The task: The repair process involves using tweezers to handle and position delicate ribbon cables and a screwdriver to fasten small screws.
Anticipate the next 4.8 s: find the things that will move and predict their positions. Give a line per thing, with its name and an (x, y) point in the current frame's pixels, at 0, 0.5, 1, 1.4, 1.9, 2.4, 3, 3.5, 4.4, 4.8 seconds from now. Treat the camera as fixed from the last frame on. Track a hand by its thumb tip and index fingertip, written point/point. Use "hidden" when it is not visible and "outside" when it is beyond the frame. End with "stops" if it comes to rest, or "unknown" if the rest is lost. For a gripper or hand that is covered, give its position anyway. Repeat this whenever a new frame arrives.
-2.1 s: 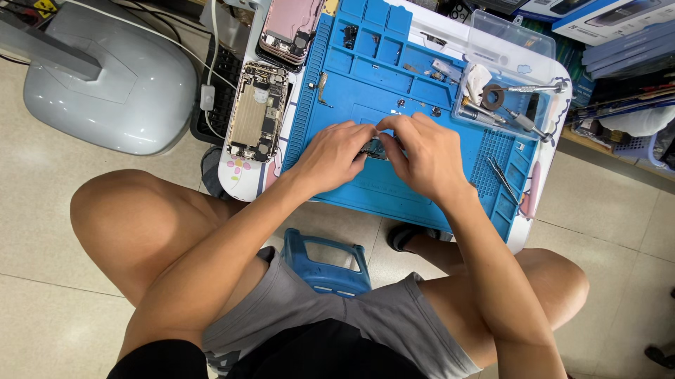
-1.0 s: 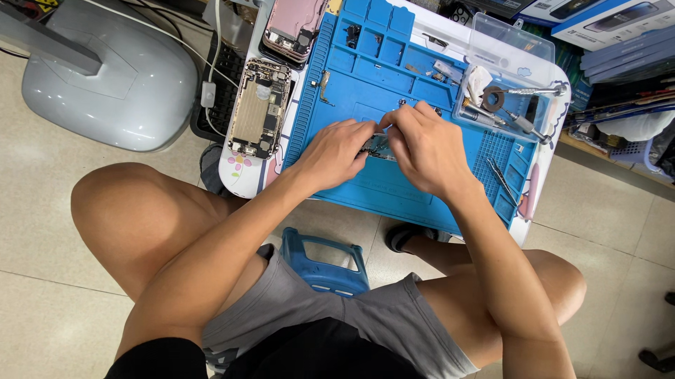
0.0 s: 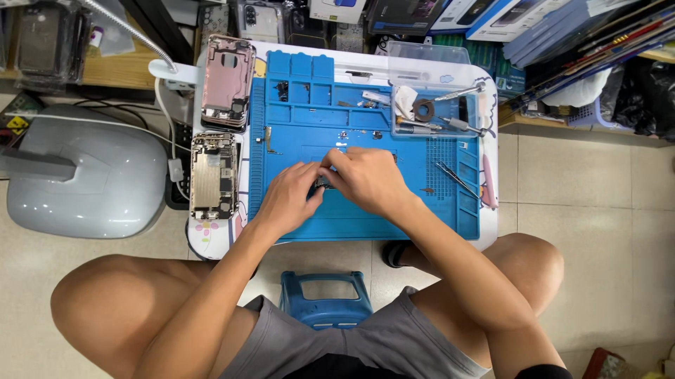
silver phone back housing: (324, 181) (320, 179) (324, 180) (354, 180) (354, 179) (354, 181) (337, 180) (355, 179) (387, 168) (390, 170)
dark precision screwdriver: hidden hidden hidden hidden hidden hidden hidden (427, 218) (405, 216) (406, 216)
left hand: (323, 185)/(324, 182) (321, 188)/(323, 184) (319, 189)/(329, 183) (318, 187)/(323, 191) (320, 190)/(324, 193) (318, 188)/(324, 190) (321, 189)/(333, 176) (329, 183)/(335, 176) (370, 196)/(368, 167) (373, 200)/(371, 169)
right hand: (329, 169)/(332, 168) (327, 170)/(335, 169) (329, 172)/(339, 177) (326, 183)/(333, 187) (328, 175)/(336, 182) (327, 173)/(334, 180) (349, 182)/(348, 173) (444, 206)/(428, 211) (371, 210)/(368, 212) (372, 212)/(370, 214)

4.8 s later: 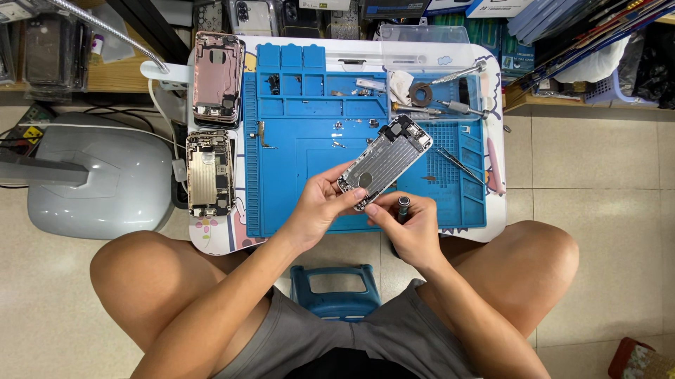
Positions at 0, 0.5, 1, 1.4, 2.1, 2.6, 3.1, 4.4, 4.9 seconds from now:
silver phone back housing: (386, 161) (387, 163) (386, 163) (388, 165) (386, 166) (401, 194) (393, 183) (370, 183) (351, 164)
dark precision screwdriver: (403, 208) (403, 210) (401, 214) (399, 213) (397, 208) (396, 208) (395, 212) (382, 227) (450, 179)
left hand: (368, 193)/(367, 161) (371, 192)/(372, 163) (370, 194)/(366, 159) (368, 199)/(364, 160) (364, 193)/(365, 162) (369, 205)/(381, 196) (366, 200)/(370, 184) (352, 192)/(353, 168) (332, 179)/(340, 156)
right hand: (367, 205)/(366, 208) (370, 206)/(367, 209) (370, 207)/(367, 212) (370, 211)/(369, 215) (376, 201)/(371, 217) (369, 202)/(375, 221) (367, 205)/(373, 218) (361, 217)/(356, 209) (475, 151)/(438, 154)

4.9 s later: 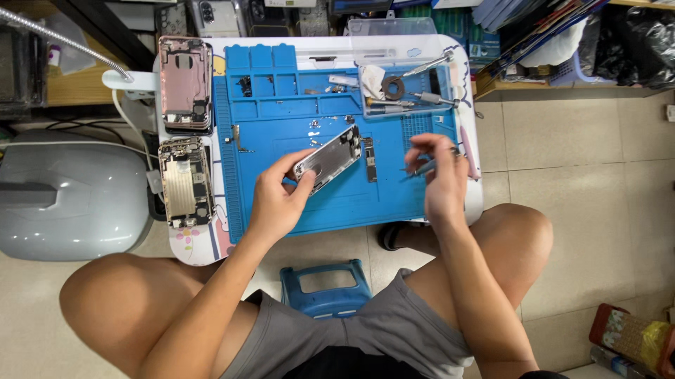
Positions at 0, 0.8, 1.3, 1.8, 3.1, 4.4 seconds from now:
silver phone back housing: (328, 160) (337, 179) (334, 177) (337, 177) (312, 174) (314, 177)
dark precision screwdriver: (425, 167) (435, 133) (425, 141) (365, 138) (347, 137) (341, 143)
curved metal tweezers: hidden hidden (448, 167) (433, 159) stops
left hand: (311, 177)/(317, 153) (307, 178)/(322, 176) (315, 182)/(325, 169) (319, 167)/(328, 167) (306, 154)/(309, 148) (299, 156)/(302, 153)
right hand: (446, 138)/(412, 145) (422, 124)/(421, 119) (415, 129)/(410, 128) (355, 129)/(346, 132) (333, 134)/(331, 137) (332, 137)/(328, 145)

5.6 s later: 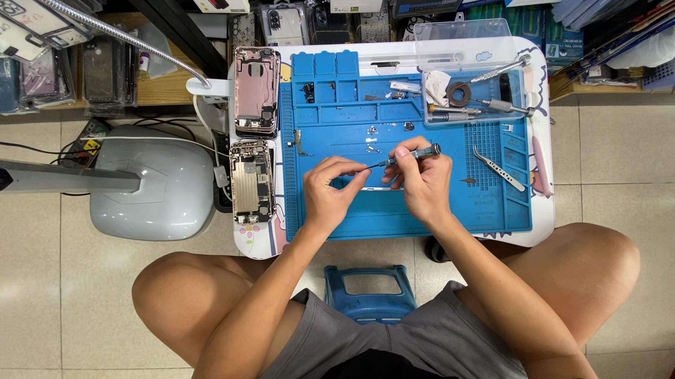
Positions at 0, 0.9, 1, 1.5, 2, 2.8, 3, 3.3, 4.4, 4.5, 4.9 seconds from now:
silver phone back housing: (377, 188) (379, 189) (381, 189) (379, 188) (374, 185) (365, 183) stops
dark precision screwdriver: (407, 157) (408, 158) (412, 157) (408, 158) (394, 173) (379, 175) (380, 179) stops
left hand: (366, 168)/(368, 166) (368, 168)/(367, 162) (371, 173)/(355, 144) (350, 192)/(362, 181) (347, 187)/(359, 177) stops
right hand: (400, 148)/(392, 159) (400, 148)/(394, 160) (407, 147)/(398, 157) (401, 151)/(410, 146) (392, 165)/(397, 169) (367, 171)/(373, 177) (365, 174)/(373, 181) stops

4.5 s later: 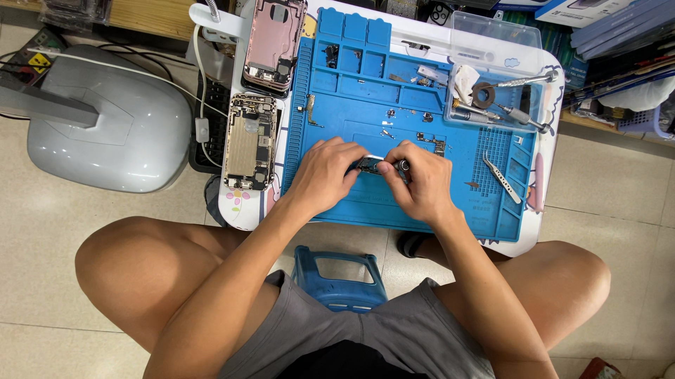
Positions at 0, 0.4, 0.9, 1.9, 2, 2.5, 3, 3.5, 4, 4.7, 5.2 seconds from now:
left hand: (357, 170)/(367, 157) (358, 169)/(367, 156) (358, 169)/(368, 158) (358, 170)/(368, 158) (358, 169)/(368, 157) (360, 175)/(371, 160) (366, 179)/(372, 161) (361, 180)/(379, 146) (360, 188)/(363, 181) stops
right hand: (383, 160)/(387, 166) (382, 160)/(387, 166) (381, 163)/(385, 168) (381, 165)/(386, 171) (381, 165)/(387, 170) (387, 163)/(392, 171) (386, 164)/(392, 171) (392, 157)/(395, 167) (398, 154)/(402, 166) stops

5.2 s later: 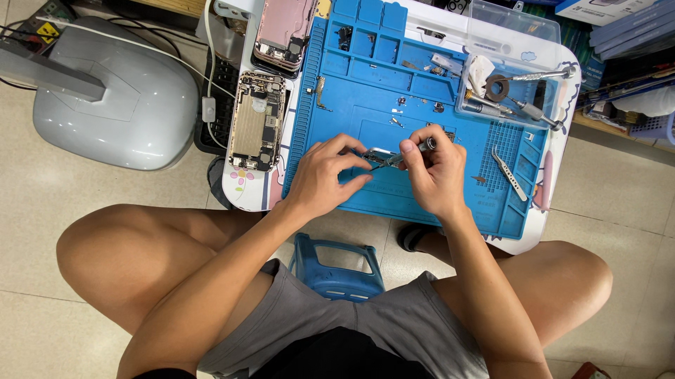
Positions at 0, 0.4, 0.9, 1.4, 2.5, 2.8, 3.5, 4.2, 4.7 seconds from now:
dark precision screwdriver: (406, 155) (404, 152) (412, 146) (407, 151) (405, 150) (404, 149) (387, 148) (381, 146) (391, 150)
left hand: (368, 175)/(369, 169) (357, 172)/(361, 145) (365, 160)/(374, 141) stops
right hand: (406, 138)/(408, 152) (405, 134)/(408, 147) (402, 136)/(404, 148) (392, 142)/(397, 151) (389, 142)/(395, 150) (387, 143)/(394, 150) (386, 141)/(377, 133) (374, 141)/(379, 143) (379, 145)/(383, 142)

